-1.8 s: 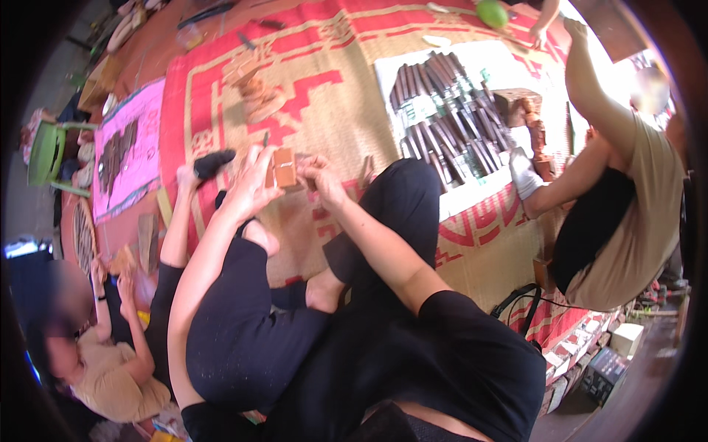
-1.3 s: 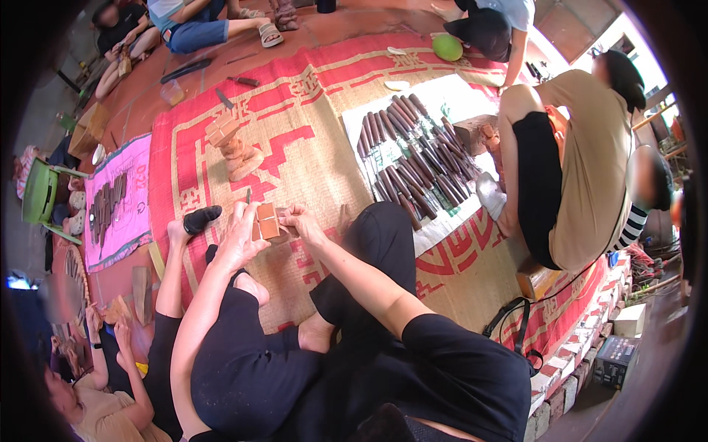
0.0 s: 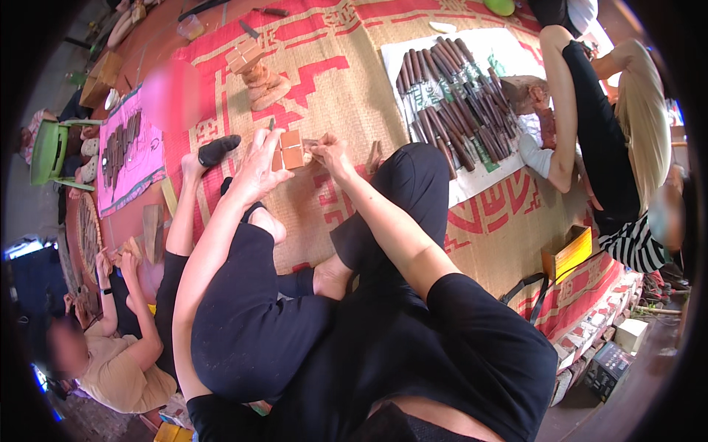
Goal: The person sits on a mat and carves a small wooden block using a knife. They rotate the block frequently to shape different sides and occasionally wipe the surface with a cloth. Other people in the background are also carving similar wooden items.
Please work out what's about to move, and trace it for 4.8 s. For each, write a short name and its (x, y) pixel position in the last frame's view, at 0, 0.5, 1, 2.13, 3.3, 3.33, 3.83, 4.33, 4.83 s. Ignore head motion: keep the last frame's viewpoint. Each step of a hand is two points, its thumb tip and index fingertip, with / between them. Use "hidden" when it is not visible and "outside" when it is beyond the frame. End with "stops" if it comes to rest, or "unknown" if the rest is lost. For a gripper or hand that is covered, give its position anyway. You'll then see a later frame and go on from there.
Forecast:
carved wooden figure with grooved square base: (289, 150) (286, 152) (301, 155) (298, 146) (302, 145) stops
folded brown sandpaper: (311, 148) (311, 148) (334, 151) (332, 150) hidden hidden hidden hidden hidden
left hand: (287, 176)/(281, 130) (294, 174)/(281, 130) (307, 176)/(295, 134) (304, 169)/(293, 128) (308, 164)/(305, 115) stops
right hand: (313, 147)/(318, 147) (315, 144)/(319, 144) (328, 154)/(328, 146) (325, 157)/(328, 143) (325, 158)/(327, 151) (325, 159)/(326, 152) (323, 153)/(321, 136) stops

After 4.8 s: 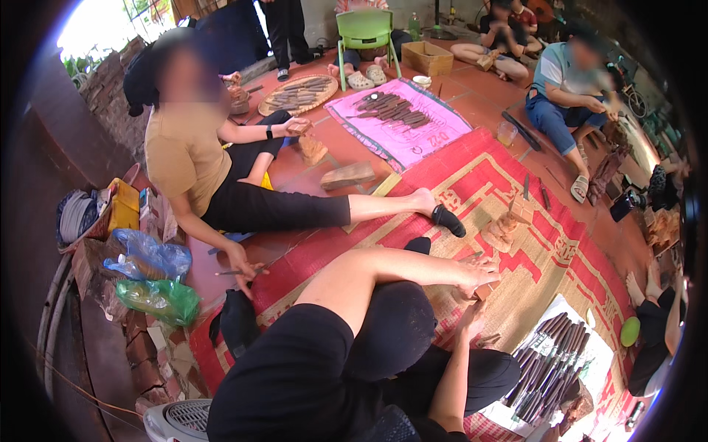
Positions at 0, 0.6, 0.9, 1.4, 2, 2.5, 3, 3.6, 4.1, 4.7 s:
carved wooden figure with grooved square base: (481, 290) (479, 290) (481, 290) (480, 290) (476, 285) (476, 285) (476, 285) (476, 285) (484, 305) (475, 298)
left hand: (465, 298)/(496, 279) (465, 299)/(496, 280) (465, 296)/(496, 279) (468, 300)/(500, 282) (491, 279)/(506, 252) (297, 298)/(295, 281) (314, 334)/(304, 321) (493, 278)/(512, 261) (486, 318)/(507, 312) (482, 312)/(501, 305)
right hand: (474, 303)/(481, 297) (473, 304)/(482, 298) (473, 302)/(482, 296) (475, 307)/(485, 298) (473, 311)/(483, 300) (469, 308)/(478, 300) (466, 310)/(480, 300) (469, 309)/(476, 301) (467, 304)/(471, 302) (466, 304)/(466, 304)

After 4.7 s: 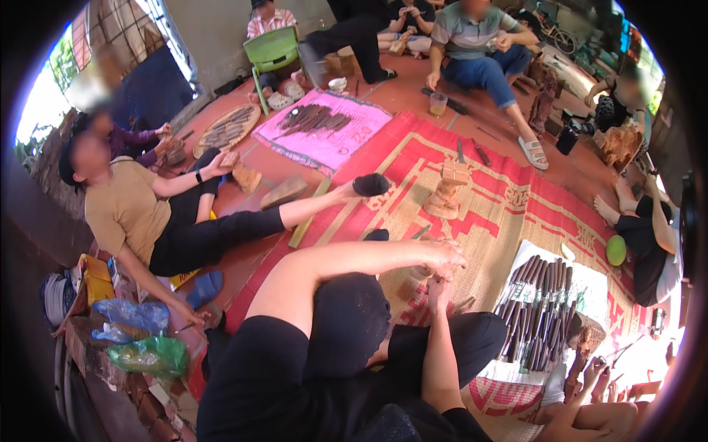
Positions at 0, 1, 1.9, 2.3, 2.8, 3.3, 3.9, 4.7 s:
folded brown sandpaper: hidden (433, 273) (435, 272) (433, 273) (435, 273) (468, 275) (513, 277) (494, 240)
left hand: (444, 281)/(463, 269) (423, 272)/(446, 251) (419, 270)/(442, 249) (410, 269)/(442, 245) (413, 270)/(446, 245) (451, 256)/(464, 235) (356, 249)/(352, 231) (288, 288)/(283, 272)
right hand: (431, 278)/(432, 278) (432, 277)/(438, 263) (433, 279)/(439, 262) (425, 280)/(437, 266) (429, 278)/(442, 263) (454, 287)/(466, 278) (498, 280)/(510, 269) (484, 246)/(497, 230)

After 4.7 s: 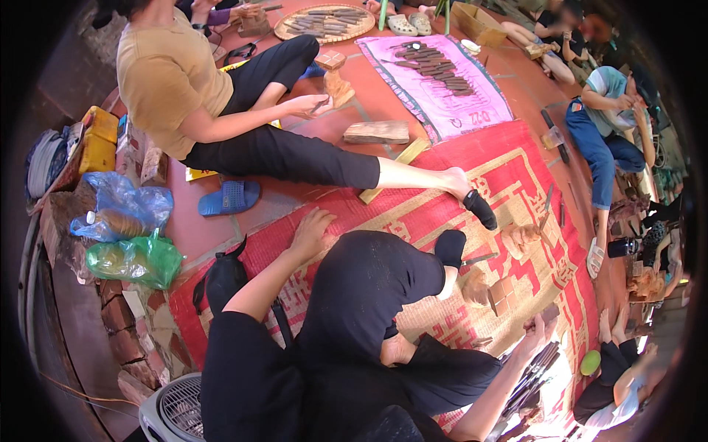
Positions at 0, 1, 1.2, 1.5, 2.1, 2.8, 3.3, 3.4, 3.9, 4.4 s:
folded brown sandpaper: (548, 316) (584, 305) (574, 291) (563, 254) (517, 282) (502, 333) (502, 344) (499, 350) (457, 354) (448, 378)
left hand: (333, 237)/(335, 217) (340, 222)/(350, 201) (340, 221)/(351, 204) (328, 230)/(345, 210) (444, 200)/(435, 190) (420, 281)/(424, 279) (421, 256)/(428, 259) (434, 231)/(444, 234) (459, 295)/(480, 299) (409, 319)/(421, 309)
right hand: (540, 317)/(553, 308) (574, 311)/(589, 297) (566, 295)/(579, 281) (553, 264)/(563, 244) (513, 288)/(509, 286) (495, 326)/(509, 333) (493, 336)/(510, 343) (487, 341)/(505, 350) (447, 347)/(464, 355) (442, 368)/(455, 381)

